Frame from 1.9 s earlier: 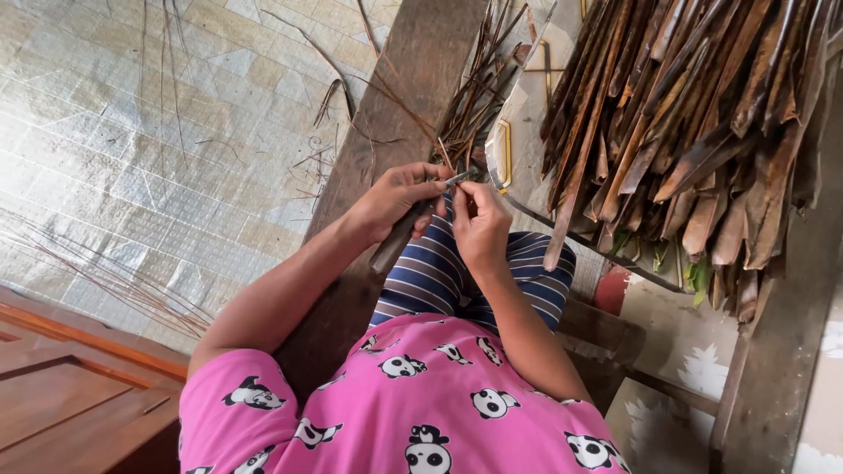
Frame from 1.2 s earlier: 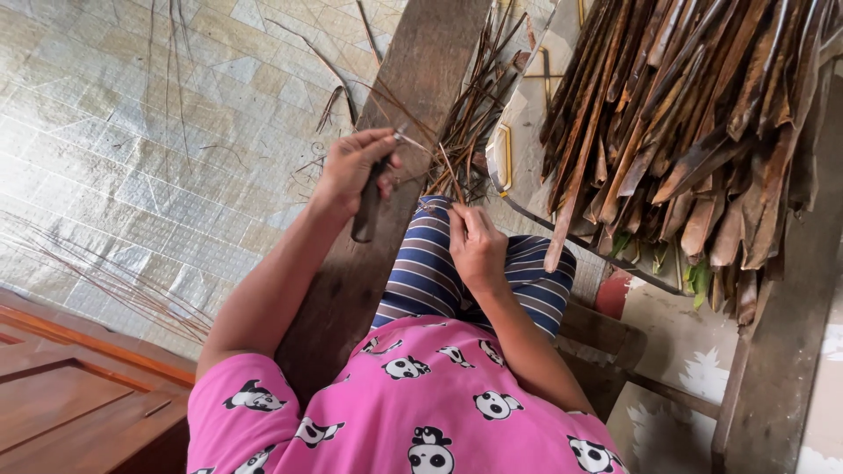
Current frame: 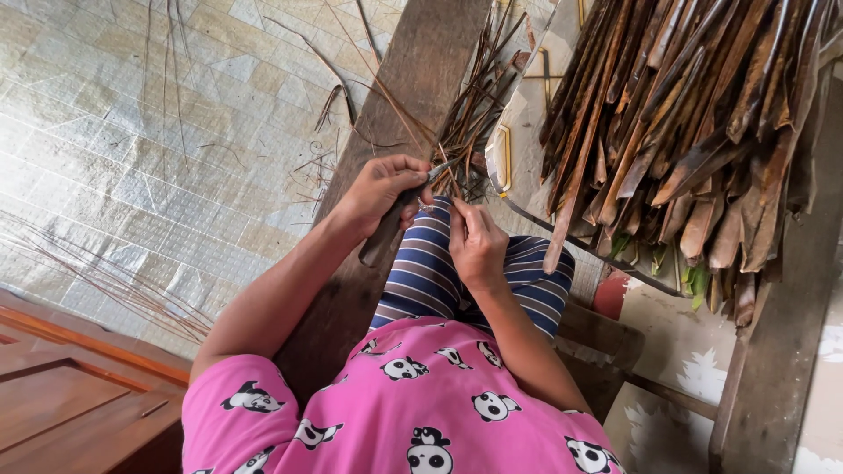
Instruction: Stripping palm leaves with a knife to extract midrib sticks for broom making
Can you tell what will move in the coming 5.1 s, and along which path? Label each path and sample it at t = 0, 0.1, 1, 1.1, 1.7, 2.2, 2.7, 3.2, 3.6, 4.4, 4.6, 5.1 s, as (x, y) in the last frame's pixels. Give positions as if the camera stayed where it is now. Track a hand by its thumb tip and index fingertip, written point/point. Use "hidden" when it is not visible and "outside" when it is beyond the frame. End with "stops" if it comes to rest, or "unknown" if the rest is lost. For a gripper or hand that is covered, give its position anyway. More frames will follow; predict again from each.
small knife with wooden handle: (400, 213) (395, 208) (407, 220) (406, 221) (365, 164) (405, 220) (353, 159) (392, 197) (410, 224) (375, 192) (375, 186) (412, 219)
thin palm midrib stick: (379, 90) (378, 89) (395, 84) (396, 86) (393, 111) (384, 95) (385, 107) (389, 93) (414, 82) (390, 102) (392, 96) (388, 89)
left hand: (425, 176)/(427, 170) (416, 167)/(418, 163) (437, 187)/(442, 179) (436, 188)/(441, 180) (368, 125)/(373, 104) (435, 184)/(443, 176) (346, 118)/(351, 96) (412, 159)/(420, 145) (442, 195)/(449, 186) (394, 144)/(402, 135) (393, 145)/(400, 129) (440, 192)/(449, 182)
right hand: (451, 206)/(452, 202) (452, 210)/(453, 206) (456, 204)/(454, 203) (458, 208)/(455, 207) (465, 220)/(464, 217) (457, 198)/(459, 195) (465, 212)/(468, 208) (449, 214)/(443, 209) (454, 200)/(449, 200) (451, 222)/(445, 218) (456, 216)/(451, 211) (459, 196)/(456, 192)

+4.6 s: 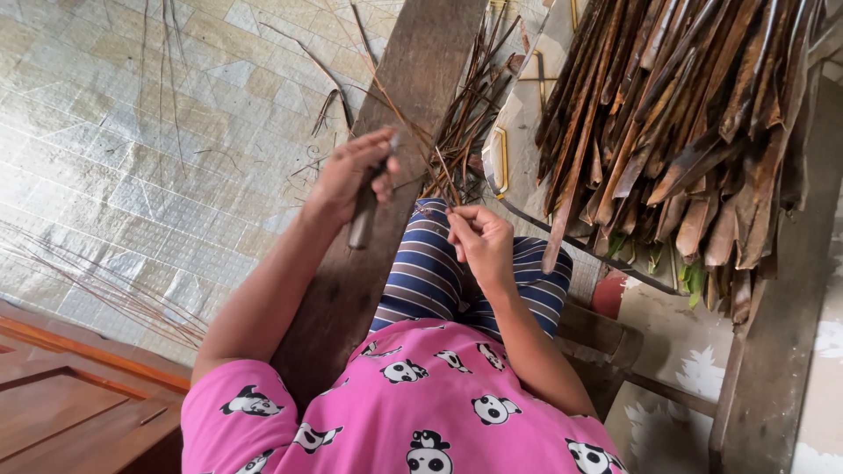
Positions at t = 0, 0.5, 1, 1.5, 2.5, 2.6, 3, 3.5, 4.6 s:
small knife with wooden handle: (370, 188) (407, 220) (386, 201) (396, 217) (381, 188) (392, 212) (393, 213) (396, 212) (370, 180)
thin palm midrib stick: (386, 99) (382, 92) (370, 98) (393, 91) (388, 91) (402, 93) (396, 98) (385, 96) (448, 93)
left hand: (387, 147)/(395, 132) (434, 193)/(443, 183) (410, 166)/(416, 159) (426, 181)/(433, 168) (394, 148)/(401, 131) (415, 170)/(424, 155) (423, 179)/(429, 170) (424, 179)/(432, 166) (372, 133)/(376, 121)
right hand: (451, 217)/(446, 212) (454, 197)/(451, 193) (445, 207)/(445, 202) (449, 198)/(448, 192) (450, 208)/(446, 204) (450, 203)/(445, 201) (445, 205)/(443, 202) (453, 200)/(453, 193) (474, 202)/(473, 198)

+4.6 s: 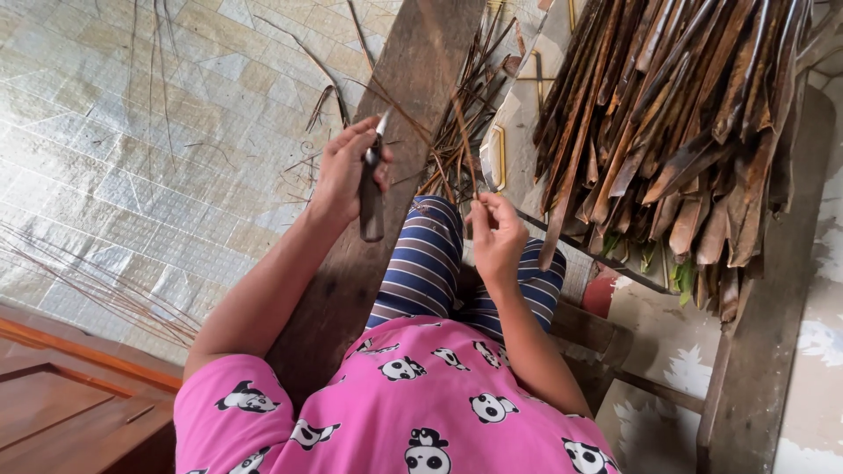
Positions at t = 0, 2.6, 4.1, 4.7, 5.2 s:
thin palm midrib stick: (452, 92) (456, 42) (449, 137) (508, 260) (498, 258)
left hand: (375, 131)/(378, 119) (370, 118)/(369, 131) (382, 130)/(391, 132) (346, 105)/(402, 129) (347, 106)/(410, 135)
right hand: (475, 202)/(474, 199) (799, 107)/(792, 108) (471, 163)/(468, 153) (473, 179)/(467, 170) (459, 171)/(453, 161)

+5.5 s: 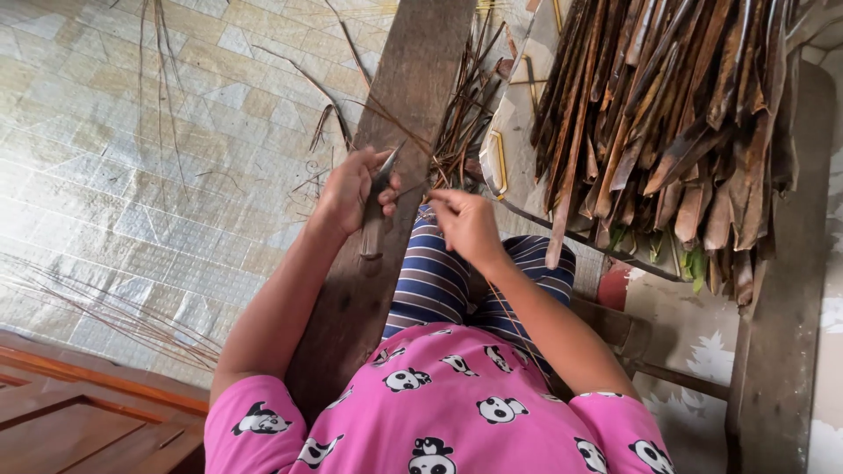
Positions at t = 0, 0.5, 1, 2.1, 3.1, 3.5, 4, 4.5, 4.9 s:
left hand: (372, 147)/(400, 154) (402, 170)/(410, 157) (386, 159)/(392, 152) (401, 170)/(402, 141) (393, 167)/(395, 142) (396, 166)/(403, 158) (404, 173)/(411, 162) (386, 160)/(391, 150) (384, 157)/(388, 151)

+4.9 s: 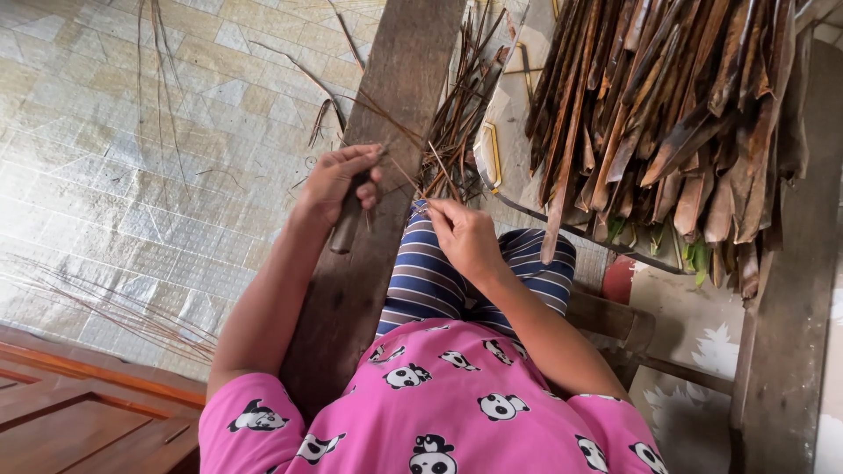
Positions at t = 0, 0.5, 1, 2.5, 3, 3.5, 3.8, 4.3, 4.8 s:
small knife with wooden handle: (354, 196) (337, 158) (331, 125) (341, 150) (220, 288) (145, 375) (176, 403) (218, 363) (235, 334)
thin palm midrib stick: (479, 279) (499, 291) (500, 287) (432, 185) (224, 265) (74, 322) (99, 334) (112, 312) hidden
left hand: (375, 156)/(379, 149) (385, 149)/(372, 154) (363, 113)/(359, 125) (389, 146)/(393, 151) unknown
right hand: (430, 208)/(423, 205) (457, 221)/(451, 216) (463, 224)/(459, 218) (444, 221)/(438, 219) (461, 247)/(450, 249) (418, 279)/(412, 287) (354, 321)/(331, 297) (297, 223)/(286, 166) (420, 62)/(457, 45)

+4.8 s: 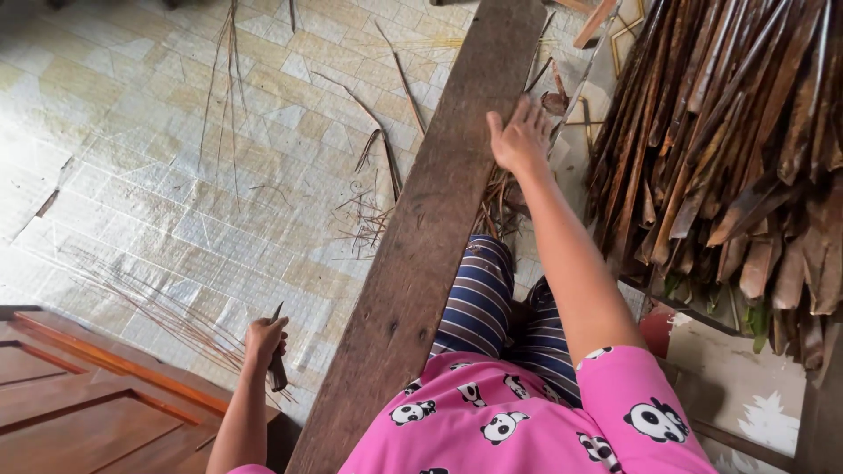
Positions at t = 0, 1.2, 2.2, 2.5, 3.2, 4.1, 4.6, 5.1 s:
small knife with wooden handle: (274, 348) (470, 169) (474, 160) (476, 162) (485, 165) stops
long dried brown palm leaf: (637, 165) (637, 165) (637, 165) (637, 165) (637, 165) (664, 172) (691, 167) (727, 171)
left hand: (289, 319)/(283, 326) (498, 140)/(496, 140) (486, 126)/(494, 138) (473, 129)/(486, 132) (491, 135)/(503, 136) (497, 137)/(511, 142) stops
right hand: (489, 110)/(522, 96) (539, 121)/(527, 123) (478, 204)/(498, 168) (499, 241)/(498, 231) (654, 283)/(657, 286) (647, 285)/(633, 288) (671, 294)/(654, 290) (682, 306)/(667, 297)

